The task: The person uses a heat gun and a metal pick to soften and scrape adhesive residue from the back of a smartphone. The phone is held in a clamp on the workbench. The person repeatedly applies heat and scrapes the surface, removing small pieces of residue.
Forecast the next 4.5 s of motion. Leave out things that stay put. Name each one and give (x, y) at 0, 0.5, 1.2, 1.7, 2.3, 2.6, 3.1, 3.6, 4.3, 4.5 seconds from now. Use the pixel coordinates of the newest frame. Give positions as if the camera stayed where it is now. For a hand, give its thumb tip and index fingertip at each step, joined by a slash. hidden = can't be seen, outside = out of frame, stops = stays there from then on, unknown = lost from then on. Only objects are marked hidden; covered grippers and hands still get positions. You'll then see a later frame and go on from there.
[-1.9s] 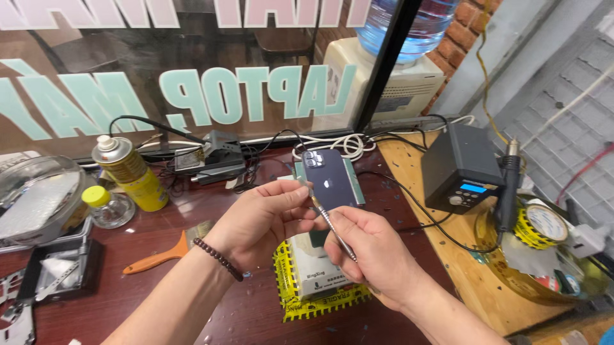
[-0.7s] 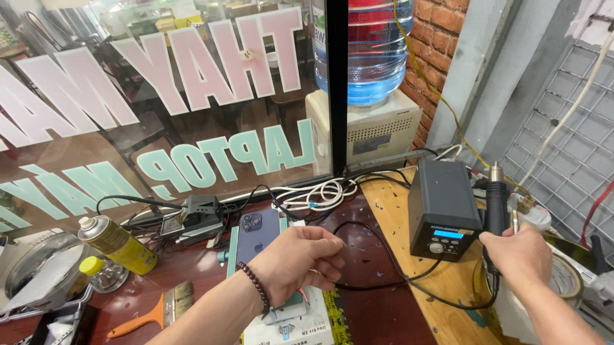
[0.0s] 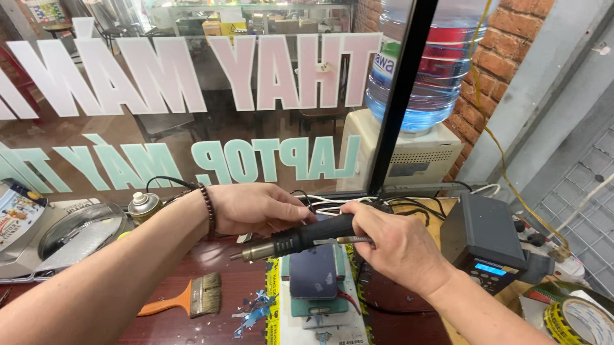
black heat gun: (309, 235) (210, 235) (220, 215) (206, 219) (222, 224) (225, 227) (218, 224) (211, 220) (239, 213) (235, 215)
silver metal pick: (347, 240) (341, 242) (380, 265) (399, 286) (409, 296) (406, 299) (376, 291) (382, 265) (406, 270) (405, 277)
left hand: (304, 211)/(312, 223) (240, 227)/(258, 224) (249, 216)/(250, 212) (238, 222)/(235, 211) (263, 222)/(270, 218) (263, 224)/(263, 221) (251, 223)/(248, 219) (239, 217)/(237, 214) (273, 219)/(272, 215) (268, 220)/(269, 217)
right hand: (358, 240)/(348, 213) (353, 248)/(345, 254) (370, 256)/(354, 262) (377, 274)/(362, 272) (374, 288)/(370, 286) (366, 293)/(364, 285) (335, 285)/(333, 288) (351, 265)/(346, 266) (370, 263)/(370, 268) (369, 270)/(368, 275)

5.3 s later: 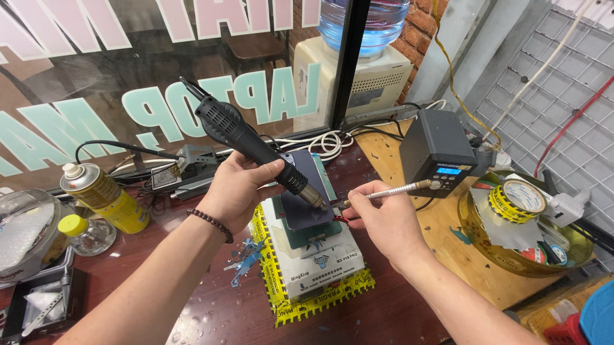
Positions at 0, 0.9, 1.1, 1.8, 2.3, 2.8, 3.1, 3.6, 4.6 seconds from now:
black heat gun: (257, 149) (268, 138) (268, 139) (266, 136) (264, 137) (267, 136) (263, 134) (345, 179) (470, 168)
silver metal pick: (384, 194) (359, 166) (361, 163) (362, 165) (352, 163) (361, 170) (372, 171) (372, 180) (471, 172)
left hand: (278, 163)/(272, 153) (293, 159)/(282, 147) (292, 159)/(280, 148) (291, 156)/(278, 144) (291, 156)/(277, 143) (292, 156)/(279, 143) (285, 154)/(276, 139) (319, 178)/(345, 170) (409, 226)/(403, 212)
right hand: (352, 195)/(349, 200) (337, 191)/(339, 194) (336, 184)/(337, 188) (336, 183)/(335, 186) (330, 181)/(330, 185) (336, 190)/(338, 190) (342, 186)/(340, 188) (355, 210)/(360, 187) (460, 188)/(475, 187)

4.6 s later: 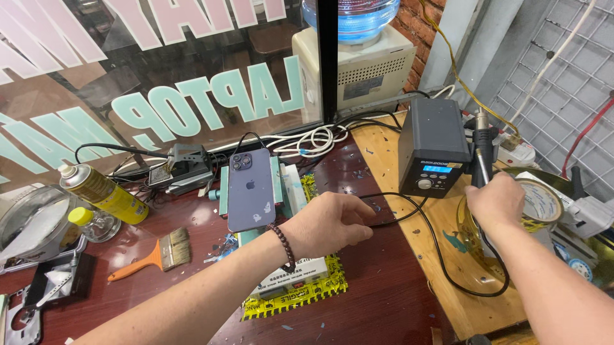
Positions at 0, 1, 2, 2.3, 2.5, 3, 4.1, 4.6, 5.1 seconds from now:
silver metal pick: (483, 168) (127, 251) (229, 229) (324, 196) (328, 194) (307, 189) (295, 175) (283, 187) (226, 205)
dark grey punch pen: (75, 265) (75, 265) (75, 265) (75, 265) (75, 265) (75, 265) (75, 265) (75, 265) (69, 252)
left hand: (368, 233)/(371, 216) (131, 228)/(140, 238) (189, 203)/(199, 208) (249, 249)/(250, 218) (253, 250)/(249, 223) (246, 230)/(244, 227) (244, 222)/(245, 226) (245, 220)/(244, 223) (94, 243)/(92, 240)
right hand: (468, 187)/(489, 186) (122, 263)/(129, 251) (214, 244)/(220, 243) (301, 198)/(301, 199) (304, 197)/(301, 198) (279, 202)/(278, 203) (265, 185)/(267, 185) (254, 187)/(256, 180) (195, 222)/(197, 224)

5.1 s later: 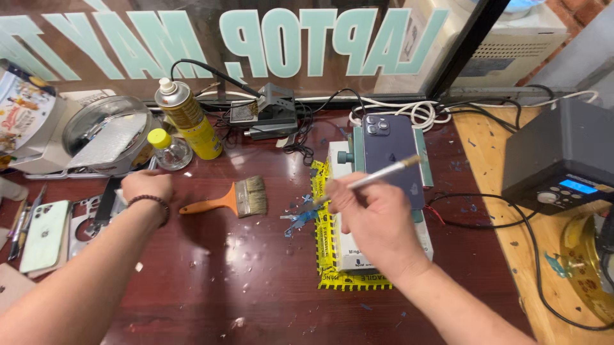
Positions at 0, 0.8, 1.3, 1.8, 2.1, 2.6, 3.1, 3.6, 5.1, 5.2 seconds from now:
silver metal pick: (365, 180) (288, 199) (351, 157) (354, 167) (309, 158) (355, 140) (354, 142) (358, 138) (255, 165) (247, 165)
dark grey punch pen: (147, 179) (141, 158) (324, 195) (343, 233) (423, 189) (459, 145) (443, 150) (434, 155) (263, 193) (258, 195)
left hand: (166, 176)/(163, 172) (157, 164)/(140, 162) (292, 185)/(302, 179) (361, 176)/(367, 204) (316, 145)/(313, 158) (380, 176)/(360, 147) (379, 179)/(359, 160) (380, 179)/(355, 156) (258, 168)/(267, 173) (254, 169)/(265, 174)
right hand: (327, 192)/(322, 193) (298, 215)/(293, 213) (333, 183)/(325, 191) (361, 181)/(348, 209) (454, 150)/(433, 174) (440, 141)/(448, 120) (425, 154)/(437, 147) (421, 160)/(431, 152) (256, 213)/(273, 194) (251, 217)/(269, 199)

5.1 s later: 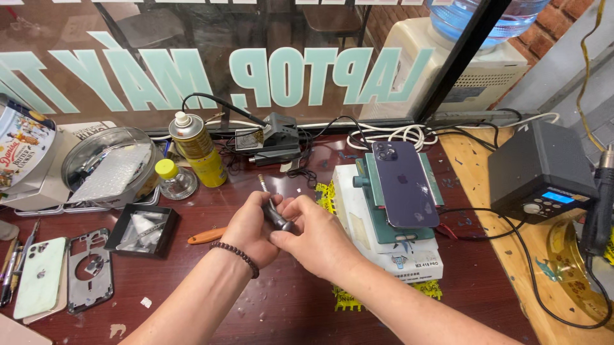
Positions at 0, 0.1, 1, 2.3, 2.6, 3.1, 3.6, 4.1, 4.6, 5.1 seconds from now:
black heat gun: (602, 203) (602, 203) (602, 203) (584, 204) (601, 170) (447, 144) (416, 134) (361, 103) (366, 111) (373, 111)
silver metal pick: (266, 192) (258, 192) (283, 192) (597, 207) outside (464, 149) (473, 146) (504, 172) (473, 165) (471, 162)
dark grey punch pen: (279, 218) (273, 220) hidden hidden hidden hidden hidden hidden (173, 244) (173, 244)
left hand: (268, 194)/(277, 199) (264, 196)/(276, 200) (162, 229)/(158, 225) (524, 190)/(516, 191) (493, 134)/(483, 136) (402, 108)/(396, 96) (417, 142)/(403, 143) (365, 107)/(366, 113) (378, 119)/(374, 117) (389, 126)/(383, 119)
right hand: (275, 238)/(288, 219) (269, 242)/(284, 224) (269, 219)/(274, 215) (571, 229)/(588, 229) (593, 209)/outside (477, 166)/(486, 151) (480, 151)/(507, 141) (467, 172)/(459, 171) (446, 170)/(444, 173) (438, 174)/(442, 178)

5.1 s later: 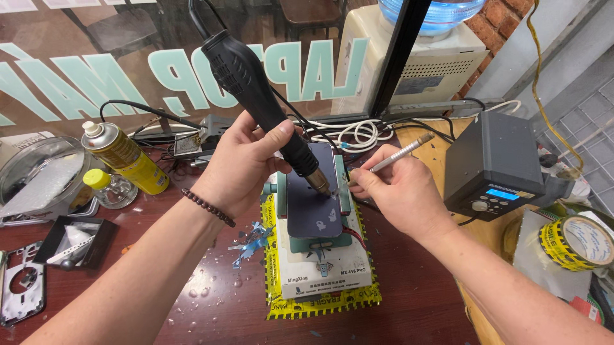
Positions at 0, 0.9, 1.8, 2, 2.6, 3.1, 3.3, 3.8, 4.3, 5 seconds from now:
black heat gun: (264, 110) (252, 118) (264, 112) (266, 109) (258, 114) (265, 112) (252, 108) (263, 115) (243, 99) (269, 93)
silver metal pick: (391, 159) (400, 160) (383, 163) (390, 174) (388, 180) (392, 185) (397, 184) (375, 236) (365, 204) (345, 212)
left hand: (287, 125)/(286, 118) (270, 123)/(272, 124) (288, 124)/(286, 116) (289, 124)/(288, 117) (278, 124)/(277, 121) (287, 120)/(284, 114) (274, 113)/(272, 111) (281, 119)/(280, 120) (266, 105)/(263, 104) (291, 110)/(289, 107)
right hand: (358, 173)/(364, 177) (372, 167)/(372, 170) (352, 174)/(360, 177) (363, 174)/(365, 178) (370, 178)/(371, 183) (370, 175)/(366, 186) (378, 174)/(376, 179) (359, 229)/(345, 211) (374, 223)/(366, 196) (353, 231)/(349, 213)

